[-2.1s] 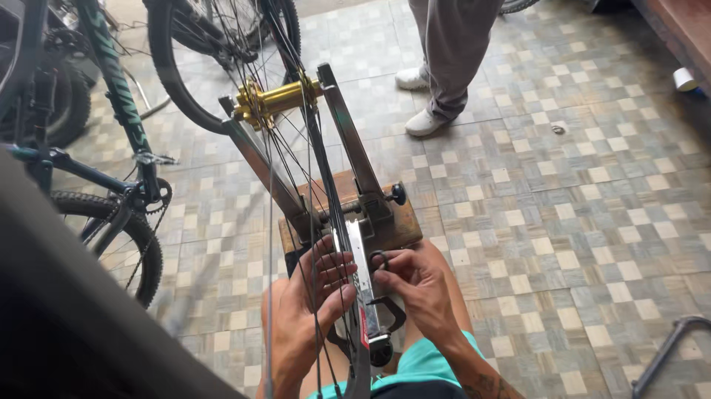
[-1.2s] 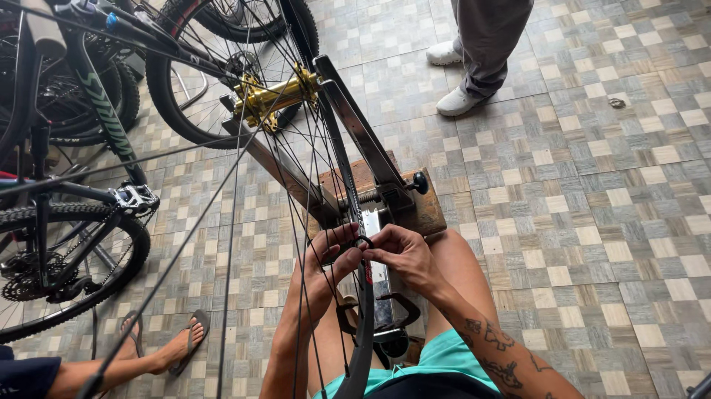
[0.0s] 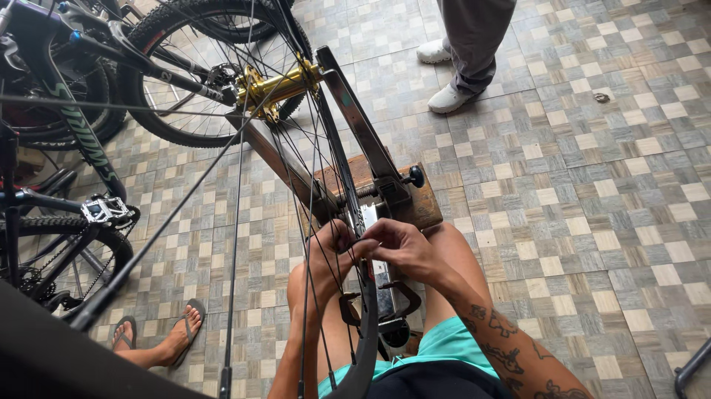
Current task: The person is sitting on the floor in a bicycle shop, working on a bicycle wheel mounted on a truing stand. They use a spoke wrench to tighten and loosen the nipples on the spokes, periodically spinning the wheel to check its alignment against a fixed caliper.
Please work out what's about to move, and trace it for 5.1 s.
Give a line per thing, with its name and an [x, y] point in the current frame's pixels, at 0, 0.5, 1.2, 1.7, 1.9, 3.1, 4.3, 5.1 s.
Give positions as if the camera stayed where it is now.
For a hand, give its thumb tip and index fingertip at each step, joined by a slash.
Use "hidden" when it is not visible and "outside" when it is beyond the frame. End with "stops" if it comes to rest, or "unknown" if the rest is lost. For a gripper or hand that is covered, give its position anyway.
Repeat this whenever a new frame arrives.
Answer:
small black spoke wrench: [358, 244] [366, 260] [360, 259] [353, 245] [369, 224] [358, 248] [362, 254] [376, 205]
left hand: [368, 241]/[351, 241] [348, 227]/[353, 211] [352, 260]/[359, 251] [358, 242]/[349, 241] [324, 226]/[344, 208] [370, 253]/[345, 250] [363, 256]/[357, 257] [330, 233]/[342, 209]
right hand: [369, 251]/[363, 236] [378, 272]/[374, 260] [365, 266]/[357, 240] [369, 247]/[363, 237] [377, 237]/[377, 228] [370, 262]/[363, 239] [368, 266]/[358, 238] [372, 219]/[381, 199]

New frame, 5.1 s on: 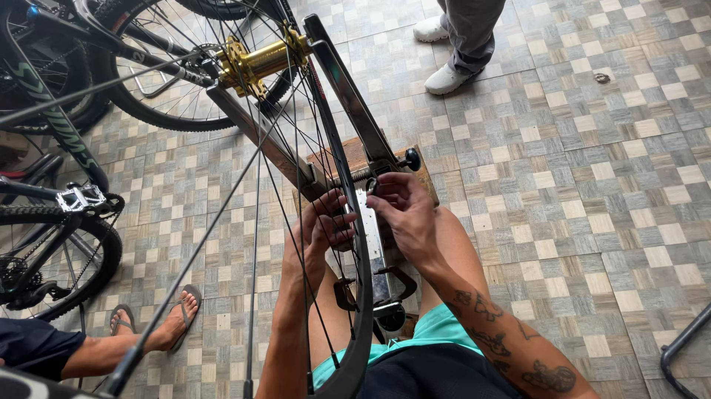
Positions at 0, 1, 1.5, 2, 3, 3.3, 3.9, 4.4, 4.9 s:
small black spoke wrench: [371, 188] [354, 235] [348, 229] [347, 244] [352, 219] [357, 228] [354, 235] [352, 226] [352, 244]
left hand: [323, 220]/[335, 194] [347, 238]/[353, 227] [361, 231]/[342, 231] [336, 206]/[339, 184] [337, 214]/[338, 211] [320, 223]/[330, 189] [345, 238]/[352, 226] [337, 217]/[339, 217] [344, 216]/[341, 189]
right hand: [367, 204]/[376, 182] [360, 243]/[354, 212] [362, 240]/[358, 221] [361, 250]/[358, 237] [364, 224]/[359, 214] [370, 236]/[369, 223] [361, 241]/[354, 214] [363, 232]/[360, 218] [367, 254]/[365, 239]

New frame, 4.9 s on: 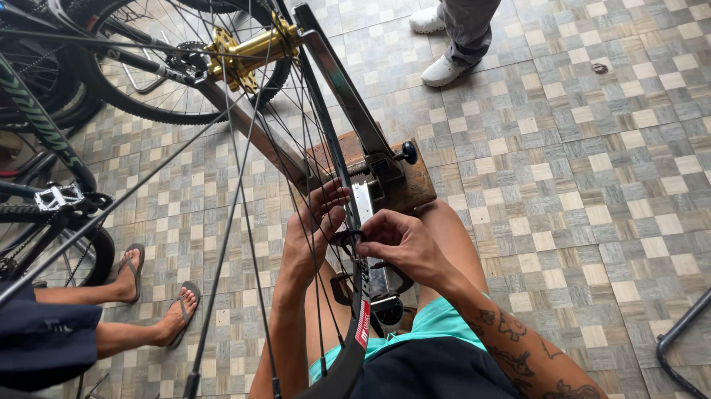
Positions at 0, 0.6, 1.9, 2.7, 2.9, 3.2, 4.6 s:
black bicycle wheel with gold hub: [256, 51] [251, 53] [260, 40] [301, 26] [294, 30] stops
small black spoke wrench: [349, 238] [349, 237] [352, 231] [373, 203] [390, 194] [365, 229] [367, 224]
left hand: [342, 210]/[338, 183] [335, 238]/[352, 225] [347, 208]/[328, 186] [343, 197]/[350, 183] [349, 201]/[349, 174] [351, 199]/[346, 171] [338, 204]/[340, 171]
right hand: [365, 249]/[362, 234] [356, 245]/[358, 220] [363, 240]/[358, 215] [384, 201]/[384, 192] [393, 200]/[390, 189] [376, 233]/[376, 221] [377, 232]/[375, 222]

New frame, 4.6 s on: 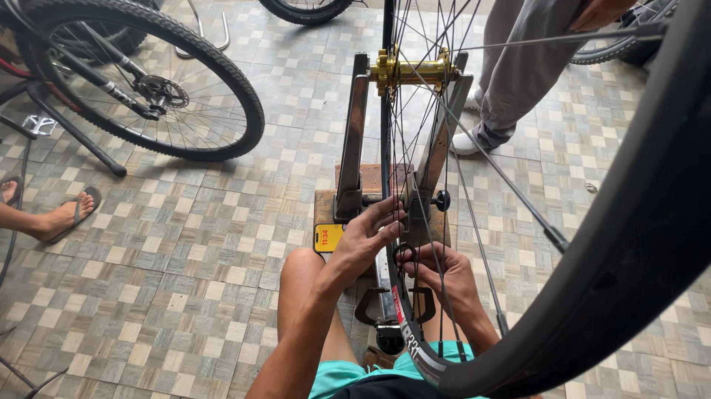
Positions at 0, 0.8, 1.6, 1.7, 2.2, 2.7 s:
left hand: [399, 226]/[397, 198] [398, 252]/[393, 237] [395, 221]/[397, 202] [400, 221]/[400, 202] [401, 223]/[392, 202] [409, 247]/[404, 248]
right hand: [412, 265]/[412, 255] [403, 255]/[395, 230] [420, 250]/[419, 241] [411, 260]/[410, 252] [406, 260]/[408, 248] [410, 259]/[405, 230]

